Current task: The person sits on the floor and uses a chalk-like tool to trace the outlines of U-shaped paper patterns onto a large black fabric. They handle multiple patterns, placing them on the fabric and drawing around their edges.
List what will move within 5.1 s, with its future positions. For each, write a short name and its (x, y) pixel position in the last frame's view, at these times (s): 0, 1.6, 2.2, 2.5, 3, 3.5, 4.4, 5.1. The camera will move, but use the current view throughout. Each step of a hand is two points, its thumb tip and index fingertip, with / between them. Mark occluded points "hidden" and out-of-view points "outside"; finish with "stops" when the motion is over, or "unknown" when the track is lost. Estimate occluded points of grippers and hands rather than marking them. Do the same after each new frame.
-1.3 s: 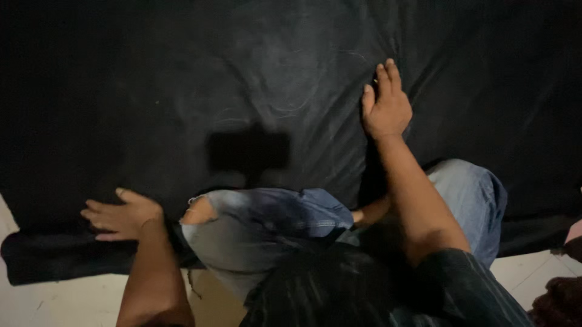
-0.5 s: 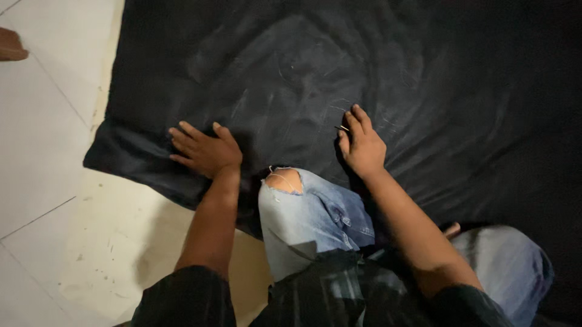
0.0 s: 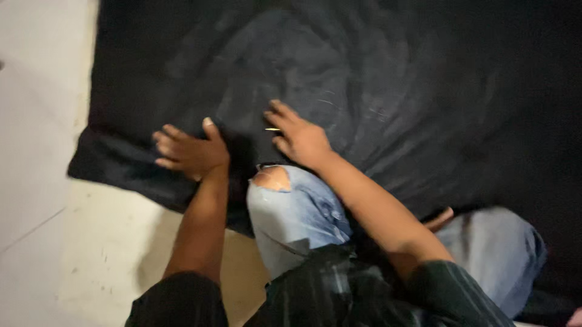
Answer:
thin yellowish marking pen: (273, 129) (404, 139) (537, 148) (488, 111) (408, 79) (333, 59) stops
right hand: (277, 142)/(267, 113) (403, 143)/(414, 131) (531, 144)/(557, 143) (487, 112)/(504, 103) (409, 82)/(421, 64) (328, 62)/(340, 33) stops

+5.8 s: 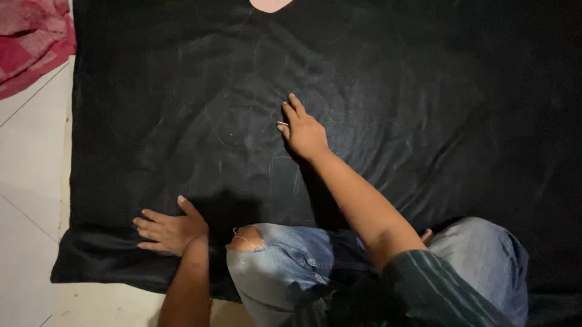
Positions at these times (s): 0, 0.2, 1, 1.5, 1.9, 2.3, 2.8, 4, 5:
thin yellowish marking pen: (283, 124) (283, 123) (284, 123) (366, 142) (400, 163) (397, 166) (395, 171) (418, 51) (420, 135)
left hand: (181, 196)/(141, 213) (181, 197)/(141, 214) (181, 196)/(142, 213) (180, 197)/(141, 211) (182, 198)/(141, 215) (182, 196)/(140, 216) (170, 187)/(137, 209) (241, 49)/(243, 68) (220, 133)/(206, 115)
right hand: (279, 126)/(285, 102) (280, 127)/(286, 105) (280, 127)/(285, 104) (357, 148)/(374, 127) (388, 168)/(423, 145) (387, 168)/(422, 146) (388, 173)/(419, 152) (415, 68)/(442, 27) (415, 134)/(440, 123)

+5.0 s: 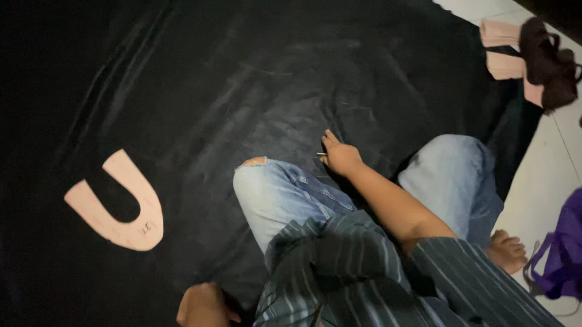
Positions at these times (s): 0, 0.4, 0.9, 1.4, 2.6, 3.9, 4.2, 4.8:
thin yellowish marking pen: (322, 154) (321, 159) (320, 158) (327, 134) (299, 55) hidden hidden (533, 42)
stack of pink U-shaped paper patterns: (503, 50) (503, 50) (503, 50) (503, 50) (503, 50) (503, 50) (503, 50) outside
left hand: outside/(211, 324) (224, 323)/(202, 319) (221, 317)/(202, 312) (221, 300)/(205, 300) (176, 187)/(163, 194) (251, 56)/(235, 56) (251, 57)/(235, 57) (252, 52)/(238, 52)
right hand: (319, 159)/(321, 134) (327, 163)/(326, 138) (326, 156)/(327, 143) (325, 135)/(328, 128) (296, 57)/(298, 54) (491, 16)/(495, 21) (494, 70)/(493, 82) (524, 29)/(520, 25)

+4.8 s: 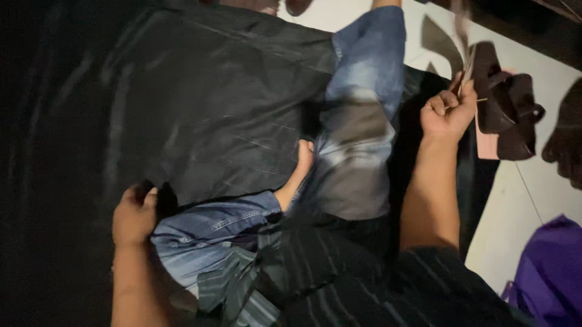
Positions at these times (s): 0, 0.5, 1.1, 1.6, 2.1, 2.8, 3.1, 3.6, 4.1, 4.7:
thin yellowish marking pen: (481, 100) hidden hidden (277, 102) hidden hidden hidden hidden hidden outside
pink U-shaped paper pattern marked 38: hidden hidden hidden hidden hidden hidden hidden (140, 115) (125, 116) (64, 166)
stack of pink U-shaped paper patterns: (466, 50) (233, 43) (180, 110) (188, 85) (184, 111) (181, 114) (185, 105) (198, 96) (217, 55) outside
left hand: (154, 189)/(140, 185) (133, 170)/(156, 157) (168, 168)/(176, 150) (160, 166)/(164, 149) (165, 169)/(159, 152) (171, 169)/(165, 152) (161, 168)/(172, 154) (178, 169)/(178, 156) (158, 165)/(162, 154) (134, 184)/(115, 175)
right hand: (470, 80)/(465, 77) (287, 130)/(283, 126) (253, 152)/(249, 139) (271, 113)/(270, 117) (260, 130)/(261, 134) (256, 148)/(252, 142) (258, 142)/(256, 137) (257, 146)/(254, 137) (274, 114)/(273, 104) outside

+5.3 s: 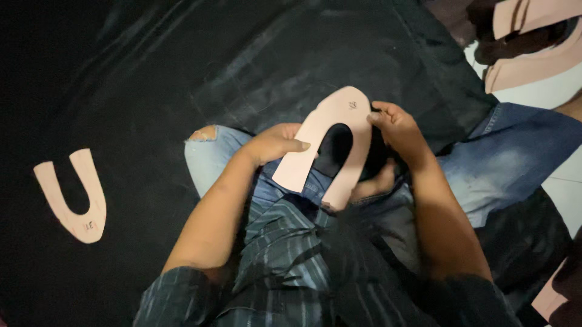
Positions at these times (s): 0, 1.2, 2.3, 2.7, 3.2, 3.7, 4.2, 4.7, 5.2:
thin yellowish marking pen: hidden (412, 124) (409, 97) (401, 83) (393, 66) (375, 38) (370, 40) stops
pink U-shaped paper pattern marked 38: (344, 114) (389, 120) (372, 87) (323, 26) (315, 16) (301, 2) (296, 12) stops
left hand: (308, 145)/(316, 140) (297, 59)/(291, 27) (294, 95)/(284, 67) (295, 97)/(297, 90) (289, 88)/(285, 77) (292, 97)/(287, 70) (289, 100)/(286, 74) (290, 101)/(290, 77) (290, 102)/(289, 79)
right hand: (375, 115)/(371, 106) (400, 134)/(402, 138) (384, 104)/(388, 100) (379, 84)/(383, 77) (374, 77)/(375, 79) (359, 45)/(362, 45) (359, 48)/(361, 45) stops

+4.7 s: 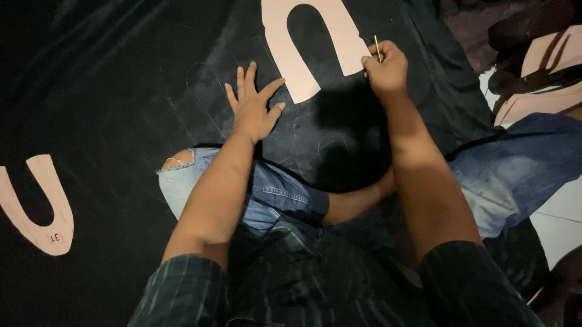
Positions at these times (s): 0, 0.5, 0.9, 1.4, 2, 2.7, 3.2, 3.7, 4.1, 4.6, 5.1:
thin yellowish marking pen: (377, 48) (374, 50) (369, 51) (373, 58) (368, 55) (367, 55) (364, 56) (366, 54) (382, 84) stops
pink U-shaped paper pattern marked 38: (293, 4) (296, 3) (294, 6) (281, 12) (279, 15) (277, 15) (276, 13) (275, 20) outside stops
left hand: (283, 109)/(284, 83) (283, 110)/(284, 84) (282, 110)/(283, 85) (282, 109)/(283, 83) (288, 111)/(276, 74) (287, 111)/(278, 75) (293, 109)/(275, 75) (295, 105)/(277, 73) (152, 103)/(128, 94) (80, 191)/(62, 194) (90, 197)/(71, 197)
right hand: (364, 57)/(367, 52) (363, 58)/(366, 53) (362, 56)/(367, 50) (368, 61)/(371, 53) (346, 74)/(367, 51) (344, 77)/(366, 51) (343, 75)/(365, 51) (345, 77)/(367, 48) (361, 99)/(382, 80) (366, 103)/(387, 87) (363, 101)/(383, 85)

